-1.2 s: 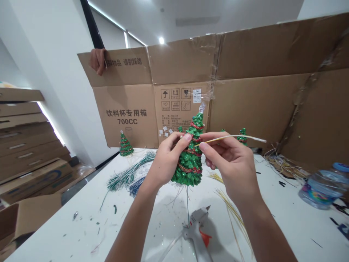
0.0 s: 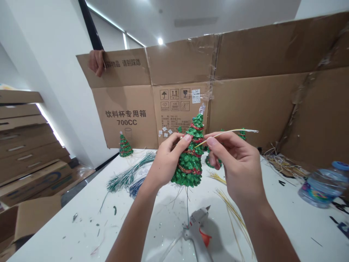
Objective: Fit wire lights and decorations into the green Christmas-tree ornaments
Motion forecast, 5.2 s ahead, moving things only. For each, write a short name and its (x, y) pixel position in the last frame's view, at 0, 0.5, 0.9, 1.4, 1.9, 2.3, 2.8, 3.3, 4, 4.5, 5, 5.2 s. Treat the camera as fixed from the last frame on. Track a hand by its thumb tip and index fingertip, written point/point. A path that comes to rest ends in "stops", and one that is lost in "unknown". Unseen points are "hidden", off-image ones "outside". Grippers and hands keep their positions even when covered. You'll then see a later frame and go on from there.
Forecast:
green Christmas tree with red garland and star: (190, 154) (189, 153) (189, 153) (189, 153) (189, 153) (188, 153) (188, 152) (188, 152) (187, 152) (184, 149) stops
yellow wire light: (226, 132) (216, 137) hidden hidden hidden hidden hidden hidden hidden hidden hidden hidden
left hand: (193, 135)/(192, 144) (192, 135)/(191, 144) (192, 136)/(191, 144) (191, 135)/(191, 144) (191, 134)/(190, 144) (190, 135)/(190, 144) (190, 135)/(189, 144) (190, 134)/(189, 143) (188, 134)/(187, 141) (187, 134)/(184, 137) stops
right hand: (207, 139)/(206, 141) (198, 146)/(198, 145) (197, 146)/(199, 146) (194, 149)/(194, 149) (194, 147)/(194, 151) (195, 147)/(195, 152) (198, 147)/(198, 151) (196, 146)/(194, 150) (196, 147)/(195, 153) (196, 148)/(193, 150) (197, 148)/(195, 150) (198, 147)/(196, 150)

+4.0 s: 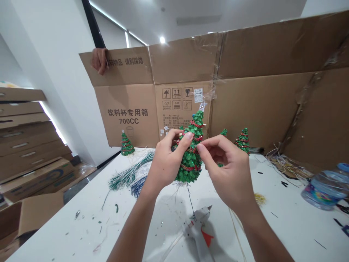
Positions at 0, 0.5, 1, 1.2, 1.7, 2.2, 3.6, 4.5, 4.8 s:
green Christmas tree with red garland and star: (190, 151) (188, 148) (187, 148) (188, 148) (189, 148) (191, 144) (188, 144) (190, 143) (188, 148)
left hand: (192, 133)/(190, 140) (190, 133)/(187, 136) (192, 134)/(187, 136) (194, 135)/(188, 137) (195, 135)/(188, 136) (198, 139)/(188, 135) (192, 139)/(183, 139) (197, 139)/(187, 139) (194, 135)/(185, 137)
right hand: (200, 146)/(199, 152) (200, 147)/(197, 149) (201, 147)/(199, 149) (202, 146)/(199, 149) (203, 146)/(202, 155) (201, 148)/(204, 157) (194, 149)/(200, 158) (198, 146)/(204, 155) (199, 147)/(201, 152)

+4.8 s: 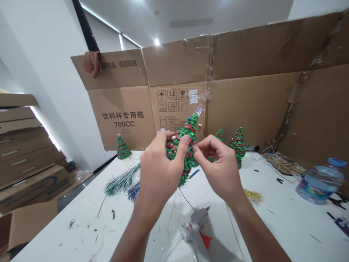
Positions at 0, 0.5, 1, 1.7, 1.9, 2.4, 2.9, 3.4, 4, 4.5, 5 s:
right hand: (193, 149)/(196, 154) (194, 150)/(193, 153) (193, 150)/(191, 154) (191, 151)/(188, 150) stops

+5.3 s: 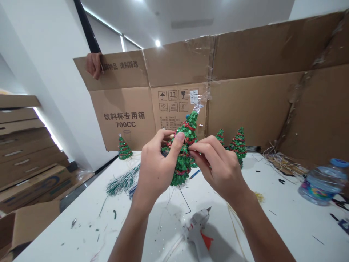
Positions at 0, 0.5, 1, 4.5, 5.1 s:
green Christmas tree with red garland and star: (183, 151) (184, 152) (186, 153) (175, 190) (173, 190)
white hot glue gun with orange trigger: (197, 233) (197, 233) (197, 233) (204, 227) (203, 226)
left hand: (184, 134)/(181, 140) (187, 135)/(183, 139) (190, 137)/(185, 141) (170, 181)/(174, 183) (168, 180)/(173, 185)
right hand: (194, 151)/(190, 152) (195, 153)/(193, 154) (197, 153)/(198, 157) (196, 222)/(186, 236) (192, 226)/(185, 236)

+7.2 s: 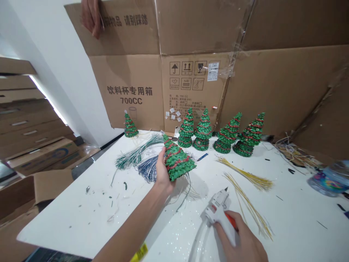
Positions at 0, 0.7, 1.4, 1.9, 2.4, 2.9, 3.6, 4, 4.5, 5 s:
green Christmas tree with red garland and star: (176, 159) (177, 161) (178, 161) (187, 166) (200, 179) (203, 182) (200, 182) (201, 183) (205, 183) (208, 184)
white hot glue gun with orange trigger: hidden (220, 207) (209, 205) (209, 205) hidden hidden hidden hidden hidden hidden
left hand: (167, 148)/(178, 149) (170, 150)/(178, 152) (171, 154)/(175, 148) (176, 152)/(191, 157) (187, 159)/(202, 158) (192, 163)/(201, 157) (194, 167)/(198, 168) (191, 168)/(199, 168) (190, 166)/(197, 157) (194, 168)/(188, 154)

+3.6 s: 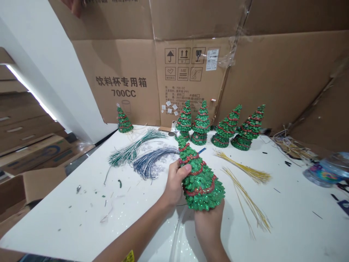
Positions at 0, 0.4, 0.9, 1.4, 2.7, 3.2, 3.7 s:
green Christmas tree with red garland and star: (198, 180) (199, 180) (204, 180) (207, 182) (212, 180) (212, 180) (213, 177)
left hand: (191, 164)/(196, 164) (188, 165)/(197, 164) (187, 163)/(195, 153) (191, 165)/(185, 150) (198, 174)/(204, 168) (198, 178)/(201, 166) (202, 177)/(203, 168)
right hand: (190, 187)/(194, 176) (190, 189)/(193, 178) (193, 190)/(200, 186) (193, 192)/(205, 184) (199, 187)/(208, 182) (199, 188)/(208, 185) (201, 185)/(208, 179)

